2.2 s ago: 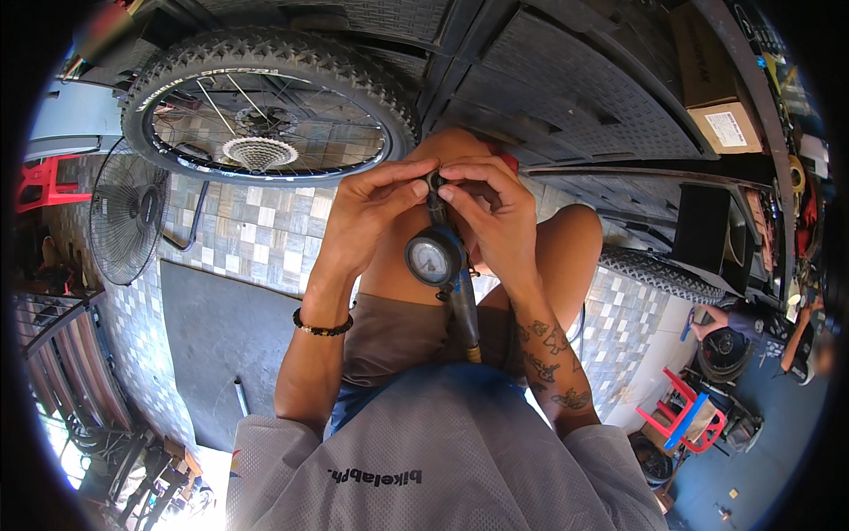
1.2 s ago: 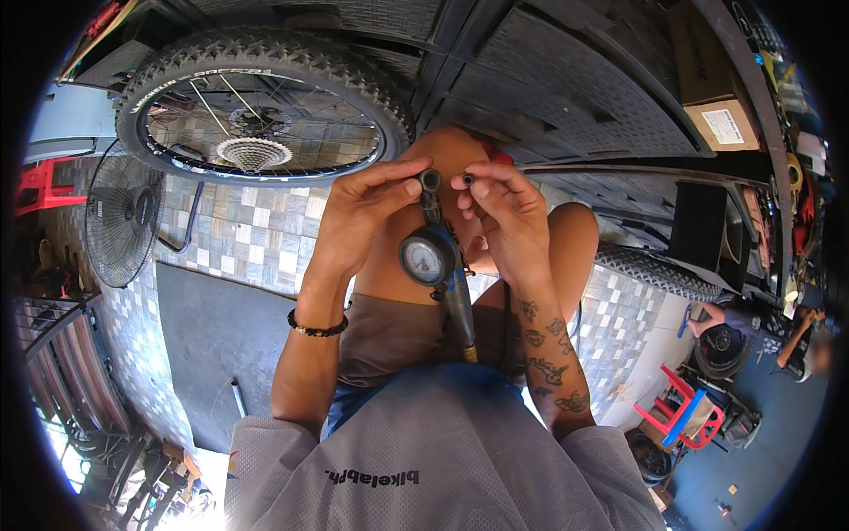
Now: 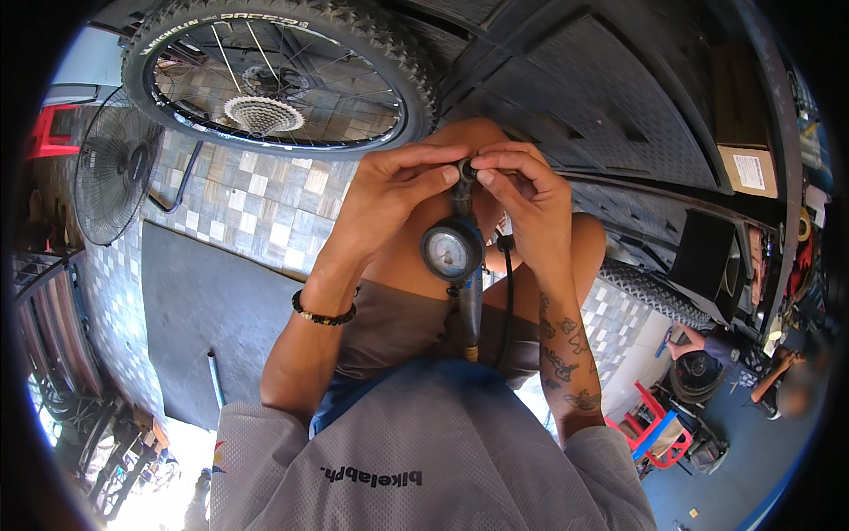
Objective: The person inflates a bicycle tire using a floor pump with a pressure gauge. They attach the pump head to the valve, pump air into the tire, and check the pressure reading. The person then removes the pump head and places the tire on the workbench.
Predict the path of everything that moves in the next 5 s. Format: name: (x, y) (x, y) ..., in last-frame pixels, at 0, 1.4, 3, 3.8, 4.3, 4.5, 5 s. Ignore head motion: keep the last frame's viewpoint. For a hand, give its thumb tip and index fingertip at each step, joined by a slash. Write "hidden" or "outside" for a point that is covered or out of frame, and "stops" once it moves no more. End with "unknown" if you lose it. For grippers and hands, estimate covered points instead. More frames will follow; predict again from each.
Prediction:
blue tire inflator with pressure gauge: (460, 259) (460, 259) (467, 272) (666, 442) stops
small black rubber valve insert: (472, 171) (457, 168) (504, 254) (637, 280) (652, 291) (654, 294) (651, 300)
left hand: (451, 177)/(461, 153) (436, 173)/(440, 140) (410, 183)/(412, 168) (625, 279)/(633, 258) (642, 297)/(655, 276) (642, 300)/(652, 279) (633, 302)/(645, 286)
right hand: (483, 174)/(476, 162) (472, 181)/(471, 162) (502, 257)/(511, 251) (622, 295)/(648, 287) (638, 299)/(664, 293) (638, 305)/(665, 301) (641, 306)/(664, 310)

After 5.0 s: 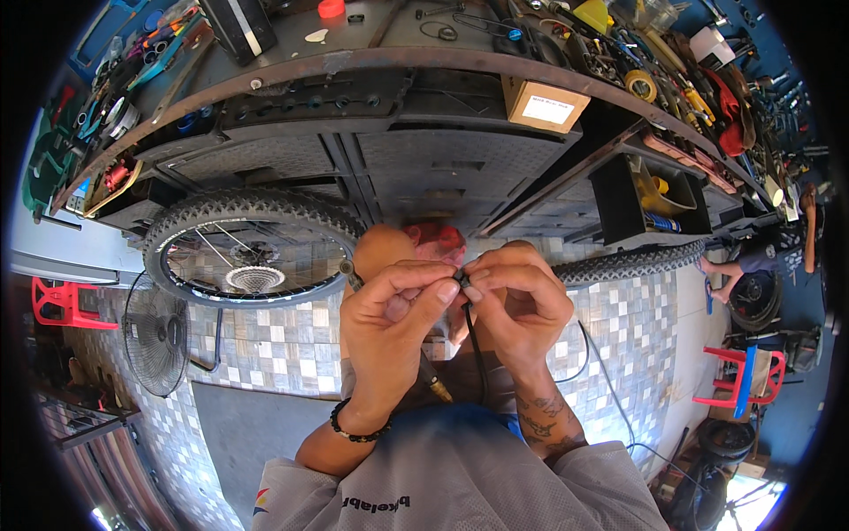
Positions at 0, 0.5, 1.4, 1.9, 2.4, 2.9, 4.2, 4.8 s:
small black rubber valve insert: (462, 279) (465, 281) (458, 286) (457, 297) (455, 297) (475, 307) (460, 308) (455, 308)
left hand: (443, 287)/(442, 273) (445, 286)/(448, 268) (441, 295)/(440, 283) (441, 306)/(438, 289) (441, 309)/(440, 292) (471, 321)/(460, 300) (454, 320)/(448, 306) (452, 318)/(440, 306)
right hand: (468, 287)/(475, 278) (465, 290)/(478, 277) (466, 290)/(473, 286) (461, 299)/(469, 288) (458, 301)/(462, 293) (469, 301)/(483, 301) (459, 309)/(472, 303) (456, 315)/(465, 308)

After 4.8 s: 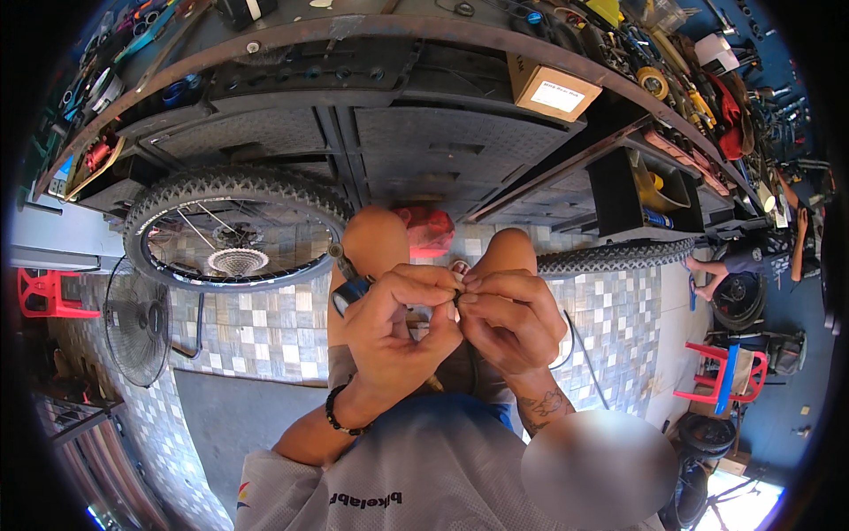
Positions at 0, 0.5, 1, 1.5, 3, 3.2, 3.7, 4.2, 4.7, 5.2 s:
small black rubber valve insert: (458, 296) (459, 294) (438, 280) (431, 274) (414, 298) (416, 298) (416, 310) (413, 311) (333, 288) (333, 271)
left hand: (454, 307)/(443, 294) (453, 311)/(445, 290) (433, 290)/(435, 274) (414, 277)/(435, 267) (400, 298)/(420, 287) (405, 298)/(421, 287) (411, 312)/(404, 299) (408, 316)/(397, 306) (339, 286)/(339, 284) (326, 276)/(338, 265)
right hand: (457, 304)/(470, 297) (460, 296)/(474, 292) (450, 288)/(447, 273) (441, 285)/(439, 265) (424, 306)/(416, 287) (422, 310)/(418, 291) (427, 318)/(422, 300) (420, 313)/(420, 301) (431, 269)/(432, 233) (358, 292)/(336, 264)

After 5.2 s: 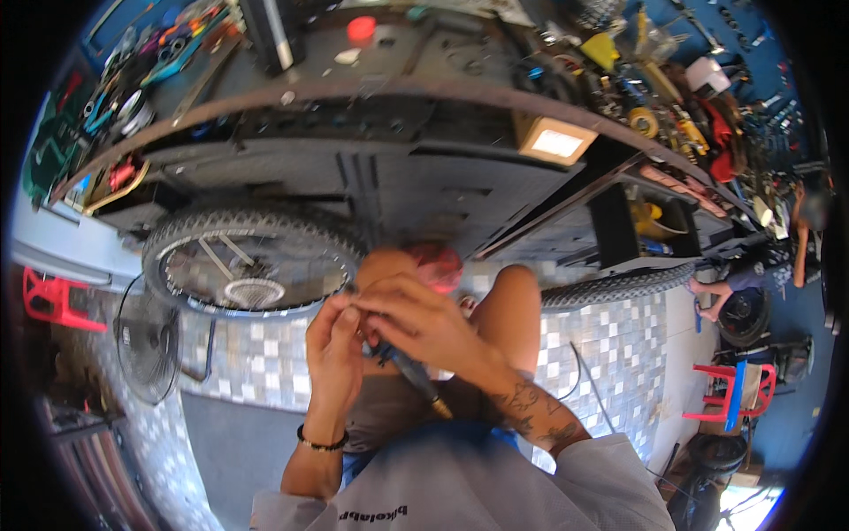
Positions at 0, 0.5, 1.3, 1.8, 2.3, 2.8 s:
right hand: (379, 324)/(359, 299) (375, 317)/(363, 301) (375, 305)/(368, 291) (370, 301)/(364, 286) stops

